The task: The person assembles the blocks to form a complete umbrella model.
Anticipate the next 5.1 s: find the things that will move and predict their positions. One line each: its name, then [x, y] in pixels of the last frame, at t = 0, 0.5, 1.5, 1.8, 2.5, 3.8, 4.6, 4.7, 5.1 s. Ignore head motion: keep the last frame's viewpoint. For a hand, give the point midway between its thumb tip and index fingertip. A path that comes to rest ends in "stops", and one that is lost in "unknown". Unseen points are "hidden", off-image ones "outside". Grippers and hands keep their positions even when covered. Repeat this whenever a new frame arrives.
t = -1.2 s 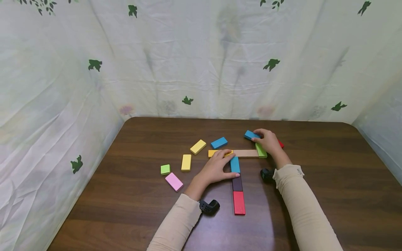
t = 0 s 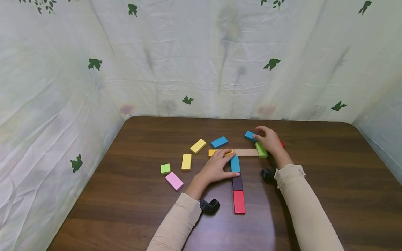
red block: [283, 144] [283, 144] [275, 140] [276, 141] [276, 137] [254, 127] [243, 125] [242, 125] [238, 126]
right hand: [248, 132] [257, 129] [268, 139] [269, 141] [270, 138] [250, 128] [239, 126] [238, 126] [234, 127]

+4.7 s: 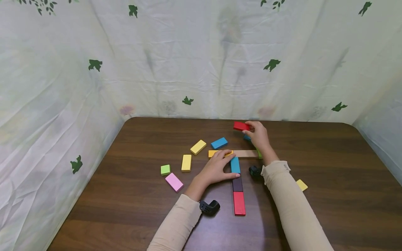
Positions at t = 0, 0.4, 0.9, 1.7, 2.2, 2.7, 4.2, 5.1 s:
right hand: [238, 127] [234, 127] [234, 129] [234, 131] [235, 131] [237, 125] [247, 143] [246, 144]

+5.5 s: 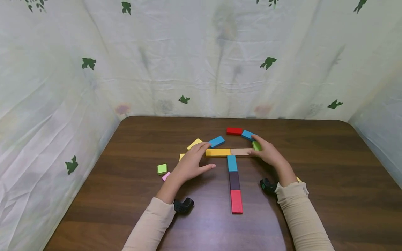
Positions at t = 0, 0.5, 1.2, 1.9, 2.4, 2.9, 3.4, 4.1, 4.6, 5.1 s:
yellow block: [182, 157] [182, 157] [184, 162] [196, 164] [198, 159] [199, 154] [201, 151] stops
left hand: [206, 155] [187, 158] [181, 162] [192, 164] [194, 159] [195, 154] [197, 151] [198, 150] [199, 150] [204, 144]

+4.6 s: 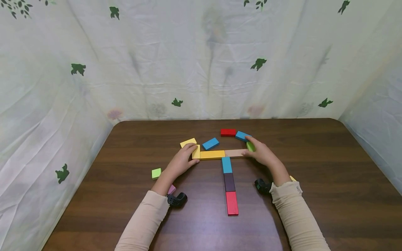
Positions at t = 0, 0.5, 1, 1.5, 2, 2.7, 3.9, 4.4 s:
blue block: [210, 144] [210, 144] [210, 144] [212, 142] [211, 141] [205, 136] [202, 138] [202, 139]
left hand: [193, 153] [198, 146] [205, 140] [208, 140] [206, 139] [201, 135] [196, 137] [191, 134]

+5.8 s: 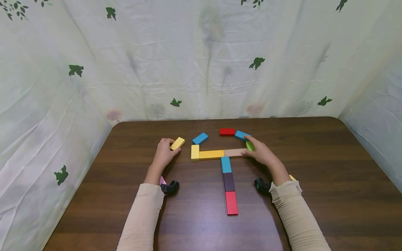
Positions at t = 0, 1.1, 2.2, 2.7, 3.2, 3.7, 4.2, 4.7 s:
yellow block: [178, 144] [202, 129] [215, 128] [215, 129] [214, 129] stops
left hand: [172, 146] [195, 130] [208, 130] stops
right hand: [236, 142] [235, 139] [224, 129] [224, 130] [225, 130] [225, 130] [225, 131] [224, 127]

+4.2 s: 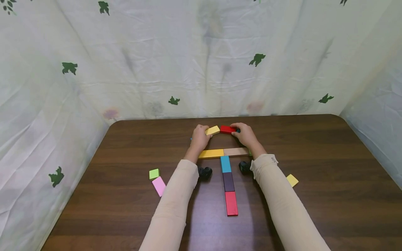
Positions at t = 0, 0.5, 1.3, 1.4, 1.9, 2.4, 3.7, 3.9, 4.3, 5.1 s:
pink block: [159, 185] [159, 185] [159, 185] [159, 185] [159, 185] [159, 185] [160, 188] [163, 190] [169, 195] [189, 214]
yellow block: [292, 180] [292, 180] [292, 180] [292, 180] [292, 180] [292, 180] [287, 190] [285, 190] [275, 199] [250, 229]
left hand: [205, 131] [204, 129] [184, 126] [180, 130] [162, 155] [156, 179] [157, 188] [159, 189] [167, 195] [185, 214]
right hand: [224, 130] [224, 125] [239, 119] [244, 122] [269, 142] [279, 164] [280, 183] [278, 183] [267, 190] [242, 219]

